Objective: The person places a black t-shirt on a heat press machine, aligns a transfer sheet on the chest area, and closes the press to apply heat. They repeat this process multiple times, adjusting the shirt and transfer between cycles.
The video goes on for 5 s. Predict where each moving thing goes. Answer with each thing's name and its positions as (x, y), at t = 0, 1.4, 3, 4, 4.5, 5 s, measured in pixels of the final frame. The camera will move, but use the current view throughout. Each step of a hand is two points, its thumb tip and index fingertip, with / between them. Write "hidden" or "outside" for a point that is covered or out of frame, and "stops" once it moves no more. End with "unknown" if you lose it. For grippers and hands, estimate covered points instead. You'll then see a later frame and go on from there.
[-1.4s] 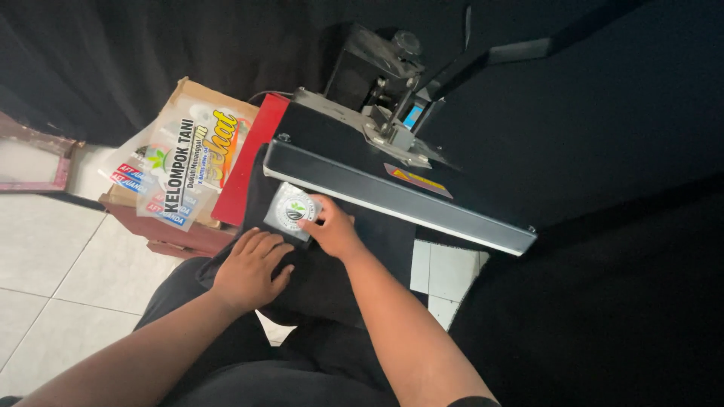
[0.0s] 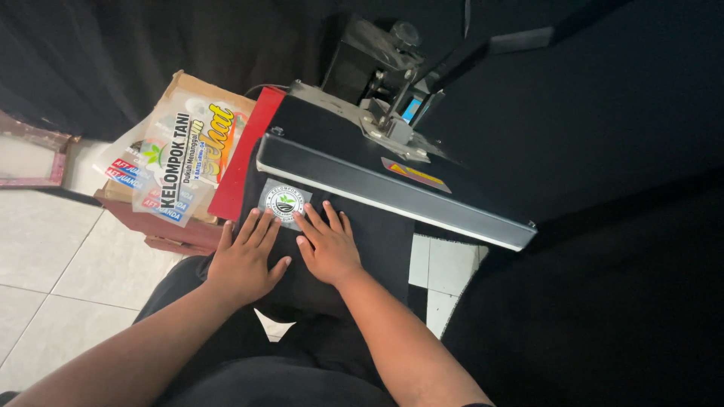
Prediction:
left hand: (289, 258)/(277, 223) (289, 259)/(280, 223) (290, 261)/(280, 223) (362, 292)/(373, 257) (365, 291)/(368, 263) (364, 251)/(367, 250)
right hand: (298, 238)/(296, 214) (321, 230)/(322, 205) (418, 264)/(418, 253) (385, 202)/(383, 191) (399, 217)/(401, 202) (409, 280)/(412, 260)

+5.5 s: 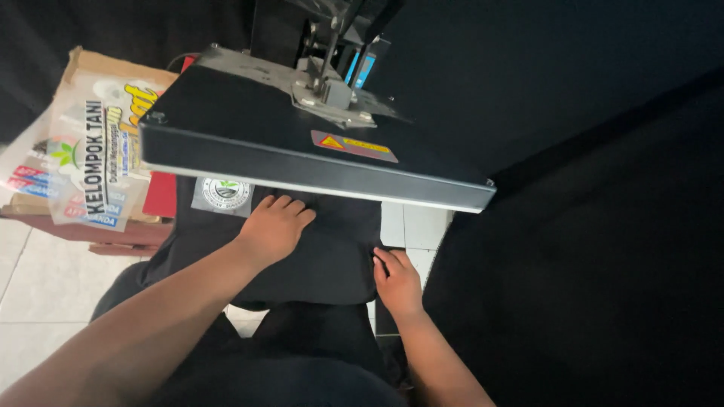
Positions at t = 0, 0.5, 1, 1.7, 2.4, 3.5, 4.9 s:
small round-logo transfer sheet: (224, 193) (224, 193) (224, 193) (224, 193) (233, 199) (349, 219) (349, 206)
left hand: (303, 222)/(308, 218) (323, 236)/(325, 228) (330, 193)/(330, 179) (334, 241)/(323, 194) (242, 227)/(240, 192) (265, 235)/(263, 209) (270, 214)/(263, 180)
right hand: (376, 258)/(375, 250) (364, 265)/(363, 239) (329, 275)/(320, 249) (343, 281)/(351, 250) (333, 270)/(336, 240) (359, 211)/(365, 215) (333, 229)/(342, 211)

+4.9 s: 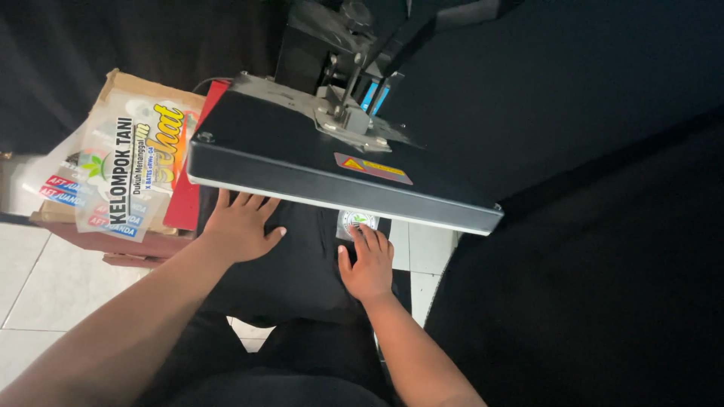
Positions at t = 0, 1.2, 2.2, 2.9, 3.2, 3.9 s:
black t-shirt: (294, 266) (294, 266) (287, 268) (284, 267) (202, 164) (202, 164)
left hand: (281, 229)/(276, 196) (332, 269)/(336, 237) (336, 281)/(343, 251) (329, 287)/(338, 253) (233, 208)/(227, 213) (202, 141)/(155, 201)
right hand: (341, 246)/(350, 228) (348, 247)/(358, 225) (389, 266)/(398, 253) (370, 277)/(367, 265) (434, 256)/(438, 248) (492, 210)/(484, 248)

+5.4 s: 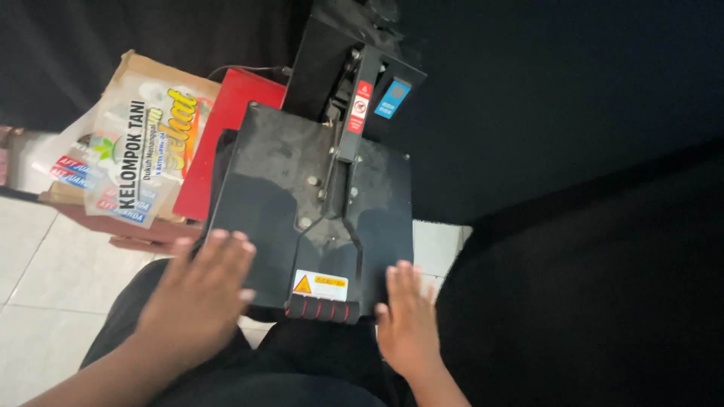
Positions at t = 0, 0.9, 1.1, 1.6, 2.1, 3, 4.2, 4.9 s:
left hand: (240, 292)/(244, 241) (297, 247)/(287, 194) (298, 248)/(287, 202) (300, 250)/(292, 198) (297, 249)/(292, 195) (296, 252)/(286, 202) stops
right hand: (382, 303)/(392, 268) (355, 249)/(380, 212) (351, 245)/(368, 216) (349, 251)/(376, 211) (352, 251)/(387, 210) (349, 249)/(368, 213) stops

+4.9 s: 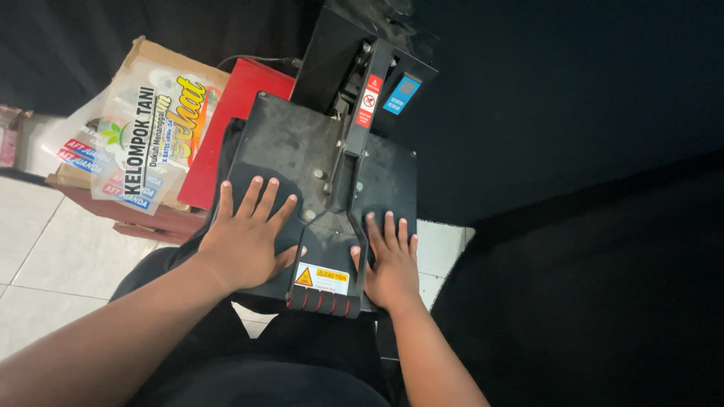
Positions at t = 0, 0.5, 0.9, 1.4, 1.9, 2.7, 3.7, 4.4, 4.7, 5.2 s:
right hand: (352, 247)/(374, 213) (356, 249)/(383, 211) (353, 250)/(378, 213) (352, 248)/(373, 216) (352, 247)/(371, 218) (356, 249)/(389, 212) (353, 247)/(370, 218) (355, 248)/(373, 217) (358, 250)/(386, 210) (358, 254)/(370, 225)

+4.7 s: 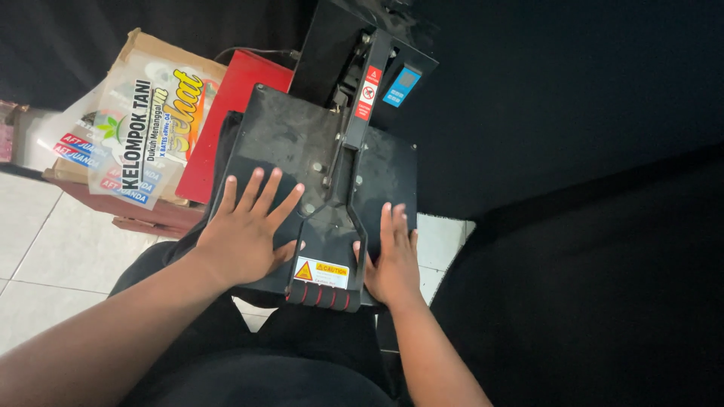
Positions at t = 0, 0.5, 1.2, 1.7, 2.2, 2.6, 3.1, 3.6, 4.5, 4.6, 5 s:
left hand: (299, 244)/(296, 190) (298, 243)/(290, 197) (261, 276)/(255, 225) (292, 232)/(274, 181) (275, 234)/(273, 186) (276, 234)/(273, 186) (278, 238)/(276, 208) (343, 317)/(333, 288) (344, 335)/(346, 292) (320, 326)/(336, 273) (217, 271)/(211, 275)
right hand: (358, 244)/(386, 204) (358, 249)/(369, 220) (378, 287)/(374, 261) (314, 297)/(326, 289) (316, 297)/(329, 290) (315, 295)/(329, 288) (366, 279)/(366, 242) (366, 261)/(378, 225) (368, 278)/(373, 242) (369, 278)/(374, 242) (402, 285)/(395, 289)

